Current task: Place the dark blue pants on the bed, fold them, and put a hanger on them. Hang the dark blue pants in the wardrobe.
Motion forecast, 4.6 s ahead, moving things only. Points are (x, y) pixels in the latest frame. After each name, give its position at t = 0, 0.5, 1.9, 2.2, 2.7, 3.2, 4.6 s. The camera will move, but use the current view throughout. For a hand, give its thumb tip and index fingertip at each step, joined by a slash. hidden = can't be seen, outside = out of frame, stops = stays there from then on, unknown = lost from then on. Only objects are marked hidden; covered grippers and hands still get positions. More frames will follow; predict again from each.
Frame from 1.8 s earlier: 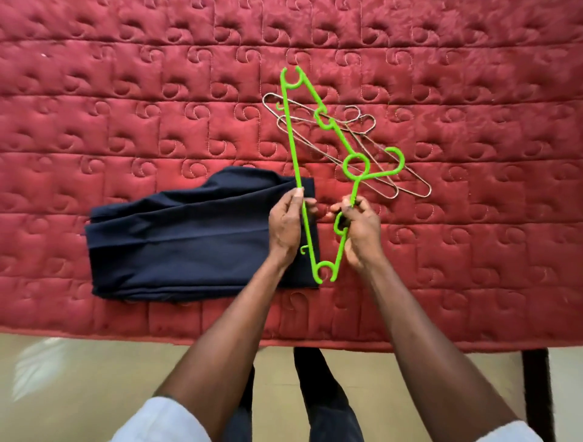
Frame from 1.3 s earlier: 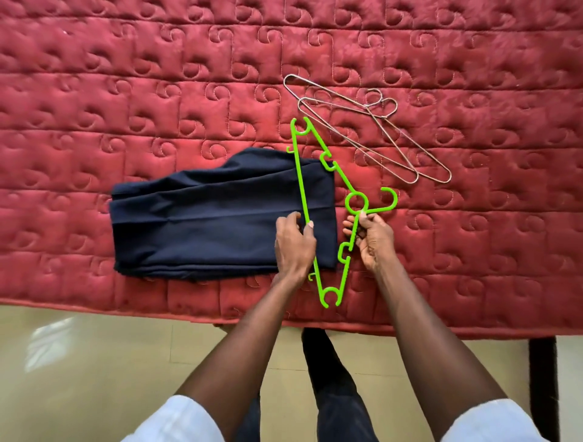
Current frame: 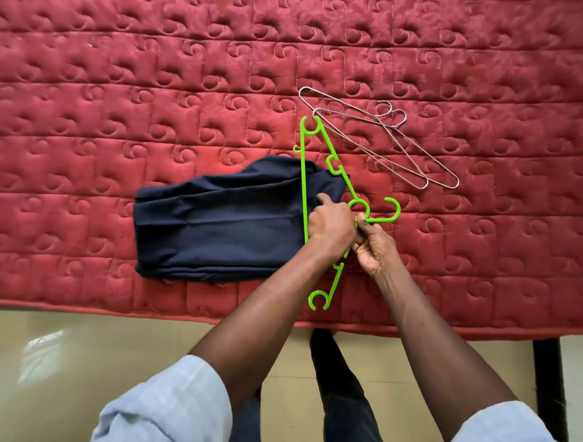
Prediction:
green plastic hanger: (352, 208) (271, 205) (228, 225) (228, 225) (228, 225) (228, 225) (131, 154)
dark blue pants: (239, 221) (190, 215) (176, 222) (176, 222) (176, 222) (176, 222) (105, 209)
left hand: (342, 220)/(337, 208) (157, 223)/(177, 183) (213, 189)/(219, 166) (168, 212)/(157, 187) (151, 216)/(136, 193) (207, 191)/(211, 170) (133, 203)/(114, 183)
right hand: (357, 219)/(360, 217) (287, 210)/(288, 207) (211, 257)/(228, 236) (220, 234)/(237, 215) (217, 209)/(241, 189) (220, 242)/(238, 223) (165, 158)/(162, 186)

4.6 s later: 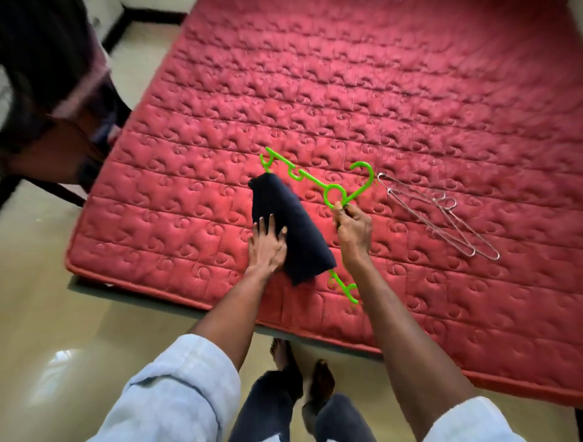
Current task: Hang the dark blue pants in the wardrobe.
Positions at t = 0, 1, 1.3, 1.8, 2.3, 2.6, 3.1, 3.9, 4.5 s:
green plastic hanger: (331, 200) outside outside outside hidden hidden hidden hidden hidden
dark blue pants: (293, 228) outside outside outside outside hidden hidden hidden hidden
left hand: (283, 229)/(269, 215) outside outside unknown
right hand: (336, 205)/(336, 219) outside outside outside unknown

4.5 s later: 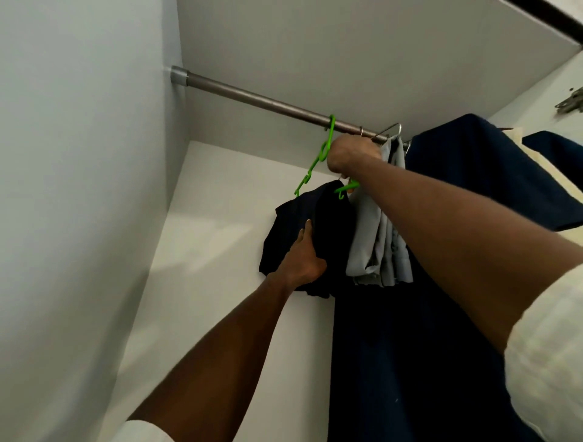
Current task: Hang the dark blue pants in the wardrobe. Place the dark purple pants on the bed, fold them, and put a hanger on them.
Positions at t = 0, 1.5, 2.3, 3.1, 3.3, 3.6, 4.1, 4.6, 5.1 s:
dark blue pants: (308, 237) (371, 259) hidden hidden hidden hidden hidden hidden hidden
left hand: (329, 263)/(312, 219) outside unknown
right hand: (340, 157)/(341, 158) outside unknown

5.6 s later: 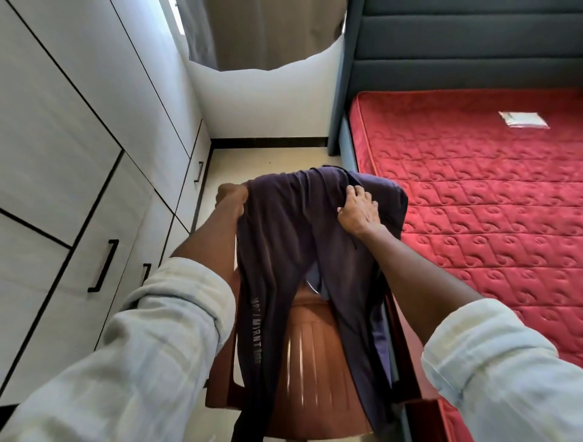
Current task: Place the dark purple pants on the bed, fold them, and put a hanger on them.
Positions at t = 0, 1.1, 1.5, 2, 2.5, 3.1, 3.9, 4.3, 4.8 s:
dark purple pants: (312, 237) (314, 253) (323, 295) outside outside outside outside outside outside
left hand: (247, 187)/(237, 194) (299, 202)/(300, 193) (345, 232)/(350, 231) outside unknown
right hand: (340, 209)/(350, 189) (314, 265)/(318, 260) (359, 285)/(336, 254) outside outside unknown

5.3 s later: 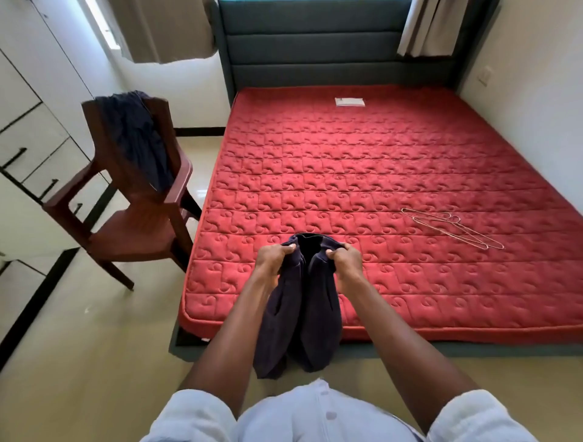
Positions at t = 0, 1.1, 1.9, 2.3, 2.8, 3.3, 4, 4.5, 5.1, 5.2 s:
dark purple pants: (302, 305) (293, 309) (279, 273) (287, 148) (309, 86) (320, 96) (429, 106) (418, 146) (315, 288) (314, 288)
left hand: (295, 249)/(293, 249) (297, 264)/(300, 254) (248, 191)/(255, 185) outside outside outside outside (380, 49)/(398, 38) (227, 285)/(234, 278) (219, 285)/(224, 279)
right hand: (326, 256)/(326, 246) (319, 275)/(315, 262) (312, 206)/(318, 198) outside outside outside outside outside (238, 243)/(237, 242) (229, 245)/(229, 245)

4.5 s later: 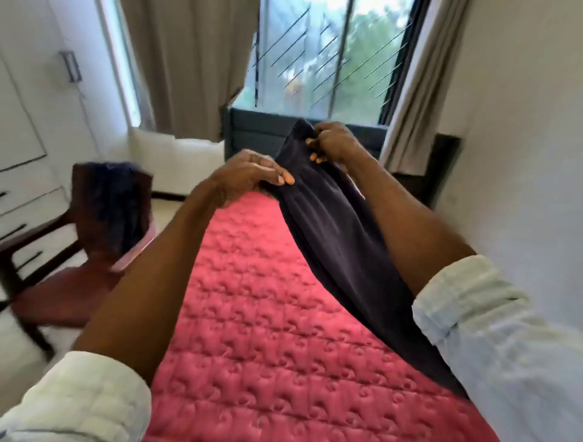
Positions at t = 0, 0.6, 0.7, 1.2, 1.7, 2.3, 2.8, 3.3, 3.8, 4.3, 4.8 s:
dark purple pants: (360, 260) (253, 399) (252, 399) (284, 406) (284, 406) (258, 399) (255, 394) (255, 394) (255, 394) (255, 394) (263, 394)
left hand: (279, 185)/(290, 182) (131, 386)/(144, 377) (125, 384)/(135, 375) (141, 369)/(146, 357) (184, 372)/(190, 350) (183, 349)/(176, 341) (181, 341)/(166, 335) (226, 379)/(230, 353) (322, 394)/(309, 375) (367, 406)/(360, 388) (367, 407)/(359, 387)
right hand: (315, 145)/(313, 144) (165, 332)/(164, 331) (157, 332)/(157, 332) (175, 370)/(179, 356) (235, 359)/(235, 360) (242, 329)/(244, 332) (238, 354)/(254, 344) (272, 376)/(287, 368) (328, 400)/(334, 385) (389, 408)/(391, 395) (407, 403)/(424, 403)

